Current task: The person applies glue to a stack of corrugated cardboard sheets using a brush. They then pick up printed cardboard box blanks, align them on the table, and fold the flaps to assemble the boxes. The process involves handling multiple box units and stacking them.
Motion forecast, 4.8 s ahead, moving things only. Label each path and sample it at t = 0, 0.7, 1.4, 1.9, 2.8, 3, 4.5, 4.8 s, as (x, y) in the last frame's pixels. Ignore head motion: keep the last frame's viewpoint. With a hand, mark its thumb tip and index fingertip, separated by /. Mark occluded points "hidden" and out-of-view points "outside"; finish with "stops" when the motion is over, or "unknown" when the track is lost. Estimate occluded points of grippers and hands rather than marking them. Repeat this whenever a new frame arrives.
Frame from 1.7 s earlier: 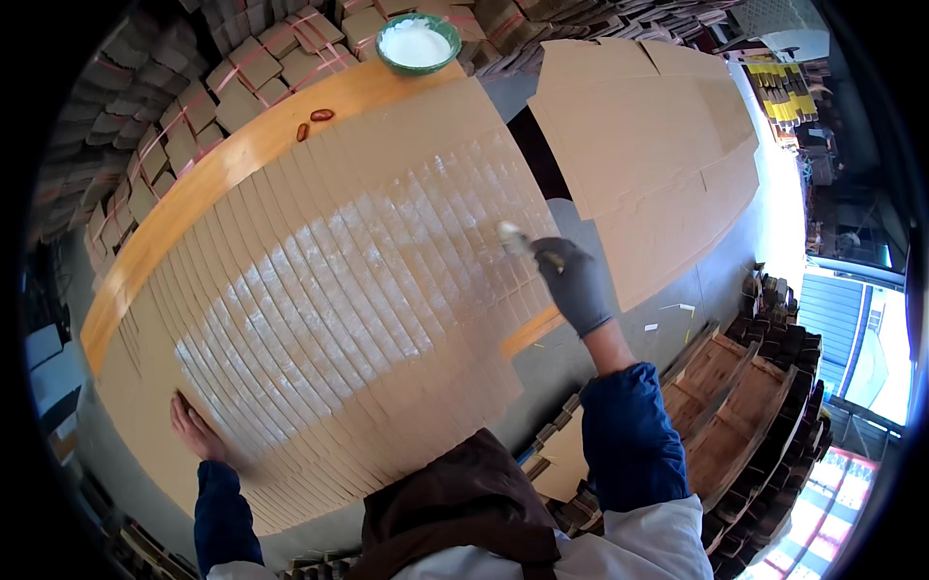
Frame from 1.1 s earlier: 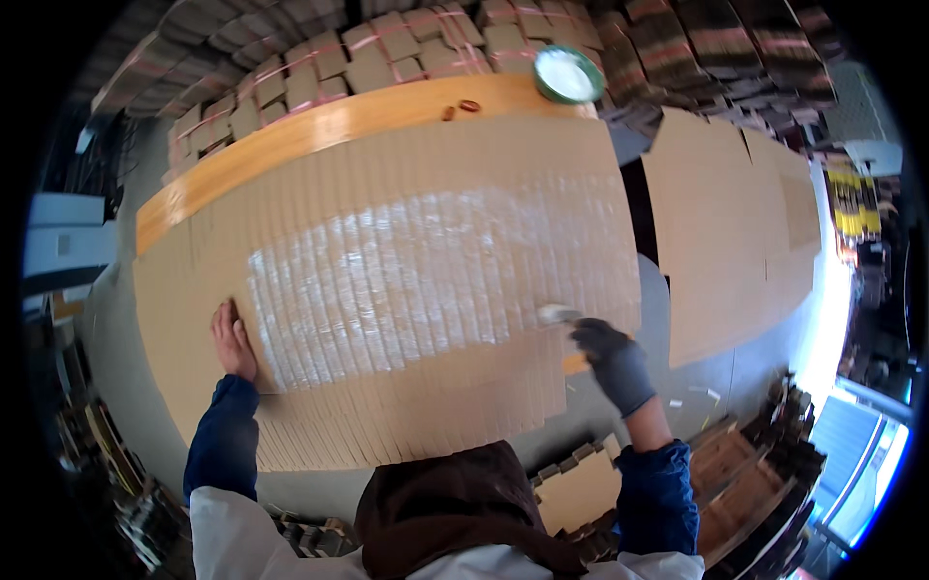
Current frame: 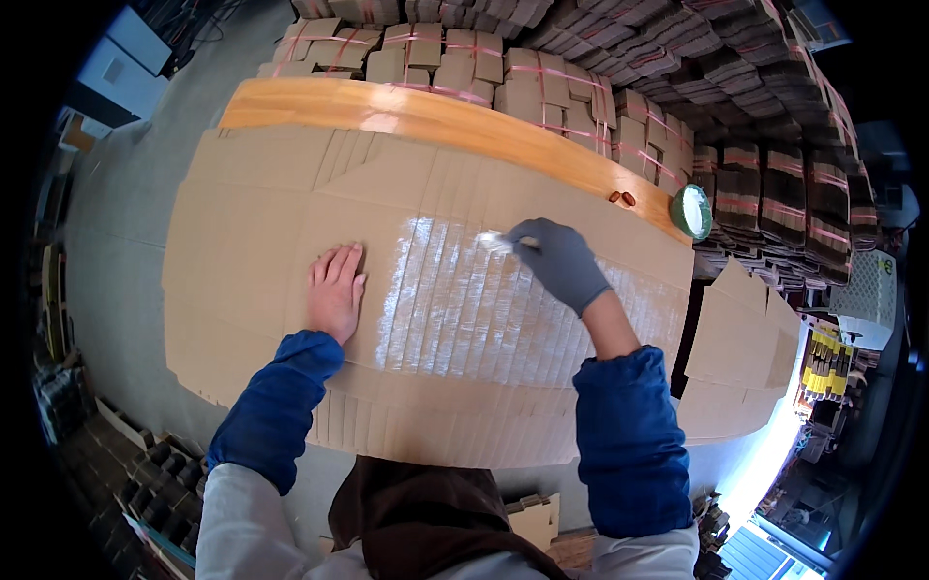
wooden-handled glue brush: (505, 242) (486, 231) (567, 254) (656, 337) (528, 474) (513, 463) hidden hidden
green bowl of white glue: (692, 212) (692, 212) (692, 212) (692, 212) (692, 212) (692, 212) (692, 212) (675, 195)
left hand: (359, 277)/(357, 247) (358, 277)/(352, 246) (360, 272)/(357, 242) (343, 254)/(342, 227) (535, 493)/(528, 490) (526, 484)/(518, 484) (667, 231)/(658, 224) (673, 214)/(662, 208)
right hand: (520, 247)/(515, 241) (477, 231)/(478, 230) (567, 265)/(565, 257) (677, 370)/(676, 363) (544, 503)/(541, 497) (532, 492)/(529, 486) (580, 516)/(575, 512) (594, 513)/(589, 510)

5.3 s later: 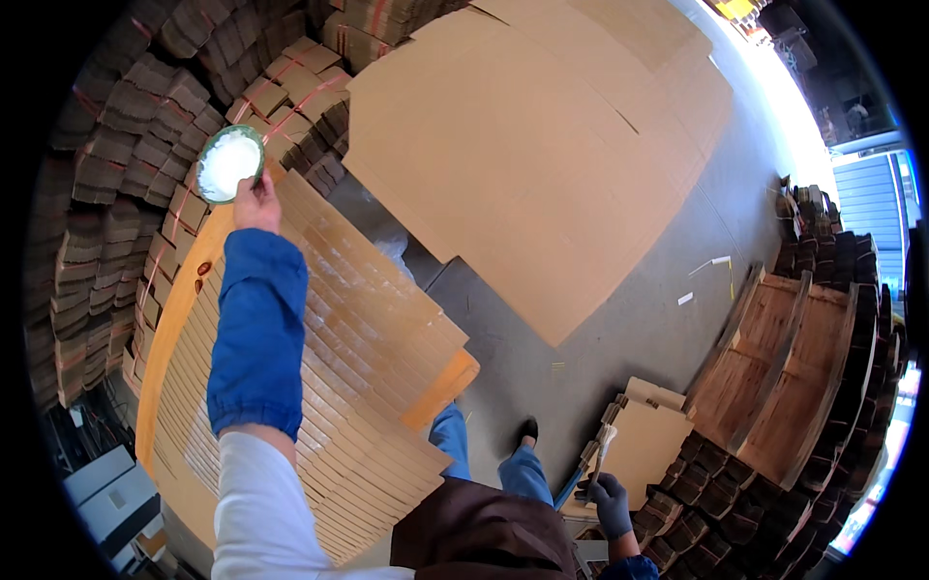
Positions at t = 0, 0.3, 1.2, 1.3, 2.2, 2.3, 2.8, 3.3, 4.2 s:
wooden-handled glue brush: (602, 451) (604, 450) (552, 383) (537, 365) (441, 255) (448, 257) (440, 259) (440, 259) (457, 265)
green bowl of white glue: (231, 164) (287, 224) (474, 293) (458, 272) (449, 257) stops
left hand: (250, 174)/(251, 169) (306, 278)/(287, 246) (465, 311)/(464, 302) (450, 289)/(450, 282) (448, 283)/(450, 281) (457, 302)/(454, 299) (398, 319)/(388, 318) (403, 316)/(395, 315) (407, 315)/(398, 317)
right hand: (594, 484)/(590, 480) (599, 478)/(593, 474) (560, 397)/(557, 395) (547, 379)/(545, 375) (470, 283)/(470, 275) (477, 294)/(479, 283) (548, 414)/(546, 406) (526, 378)/(523, 373) (476, 286)/(475, 280)

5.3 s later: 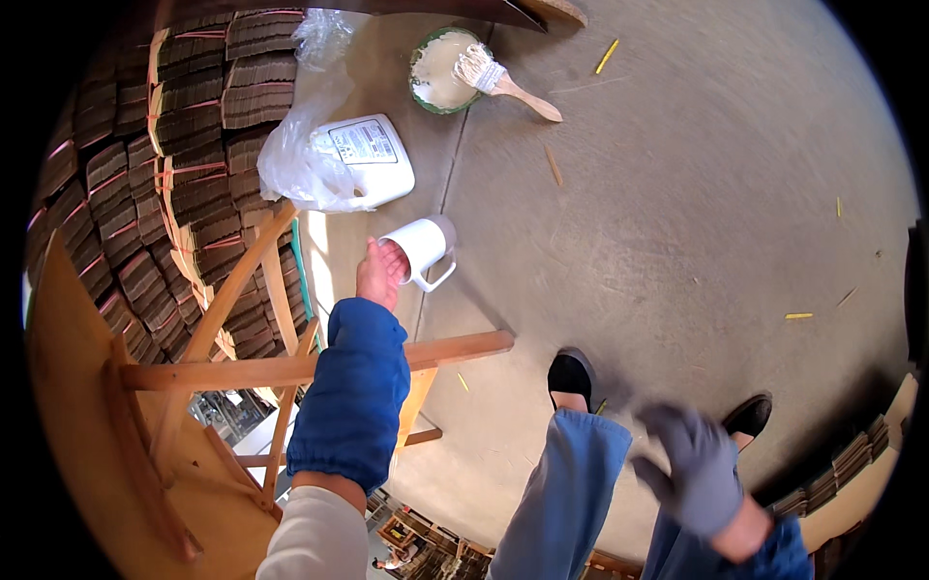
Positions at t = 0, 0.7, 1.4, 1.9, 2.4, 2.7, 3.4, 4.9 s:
left hand: (368, 236)/(394, 242) (398, 226)/(401, 233) (375, 224)/(398, 236) (431, 328)/(447, 329) unknown
right hand: (636, 463)/(645, 419) outside outside (653, 550)/(666, 535) unknown

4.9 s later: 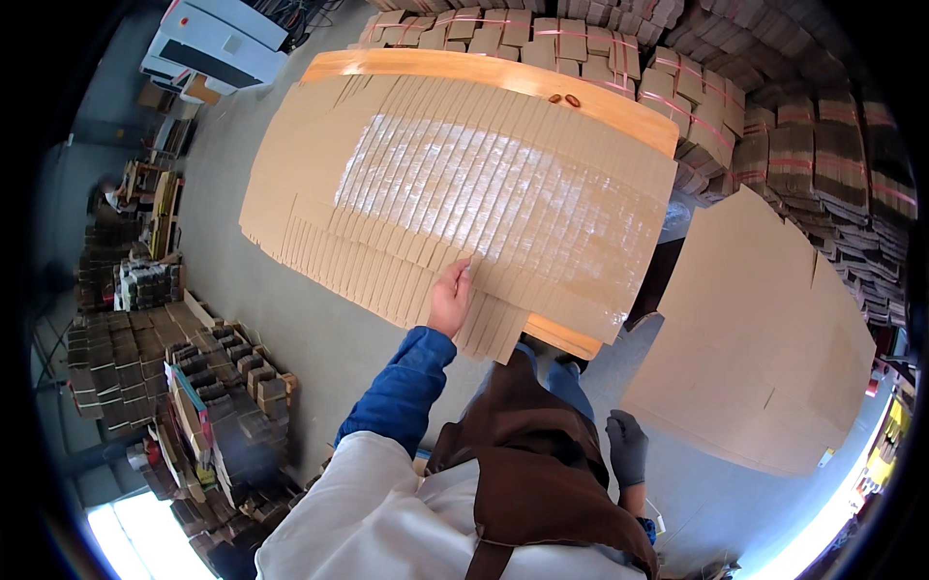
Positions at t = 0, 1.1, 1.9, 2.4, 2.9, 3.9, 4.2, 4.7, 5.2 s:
left hand: (467, 274)/(469, 264) (483, 286)/(483, 264) (496, 293)/(493, 269) (419, 262)/(406, 242) (460, 277)/(452, 255) (610, 354)/(616, 330) (608, 353)/(615, 330) (591, 333)/(597, 309) (585, 333)/(595, 311)
right hand: (614, 422)/(615, 416) (591, 414)/(593, 406) (603, 426)/(605, 419) (614, 434)/(615, 427) (609, 434)/(610, 427) (630, 453)/(631, 445) (637, 452)/(638, 445) stops

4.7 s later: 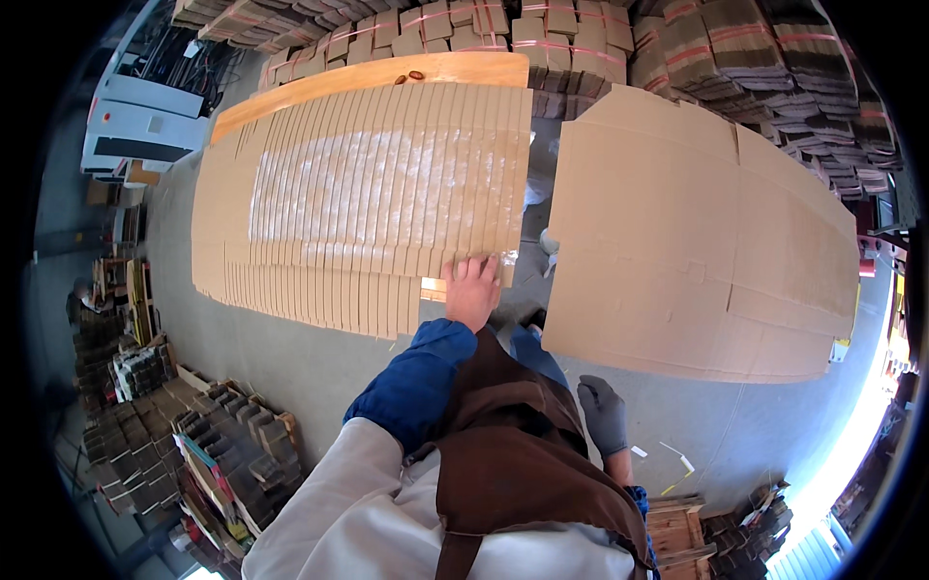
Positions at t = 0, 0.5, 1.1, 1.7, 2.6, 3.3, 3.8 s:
left hand: (496, 282)/(495, 257) (492, 284)/(494, 260) (515, 300)/(519, 278) (428, 315)/(426, 323) (278, 231)/(308, 217) (291, 360)/(309, 349) (293, 342)/(312, 332)
right hand: (584, 390)/(585, 381) (584, 388)/(584, 379) (582, 388)/(583, 379) (525, 367)/(530, 357) (373, 220)/(356, 214) (428, 81)/(440, 76) (399, 74)/(416, 69)

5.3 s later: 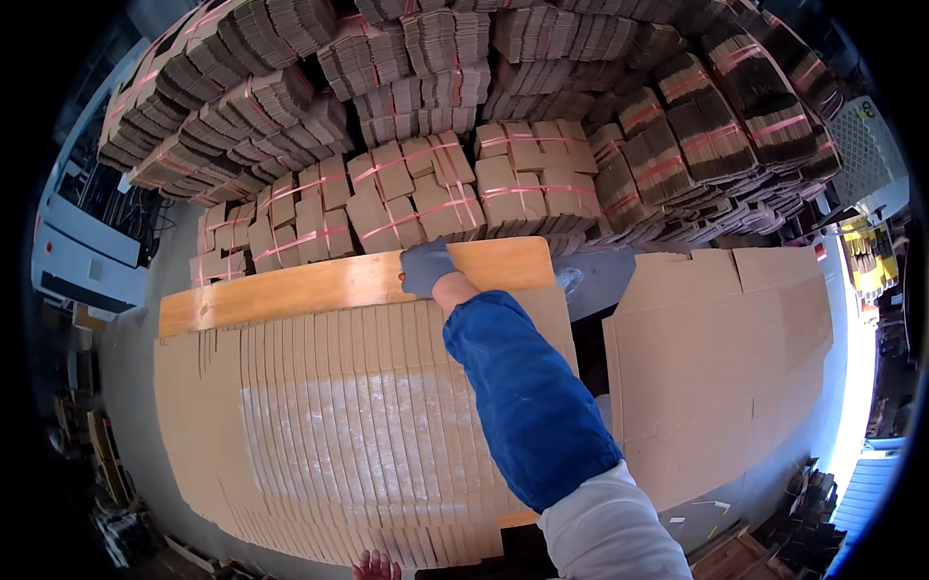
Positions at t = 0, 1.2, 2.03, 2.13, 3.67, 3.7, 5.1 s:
small reddish-brown date: (403, 293) (403, 293) (403, 293) (403, 293) (514, 251) (515, 250) outside
left hand: (353, 566)/(366, 551) (316, 525)/(327, 512) (279, 562)/(291, 554) (271, 566)/(279, 556) (347, 558)/(359, 547) (347, 557)/(359, 546) outside
right hand: (410, 278)/(416, 268) (479, 312)/(485, 290) unknown

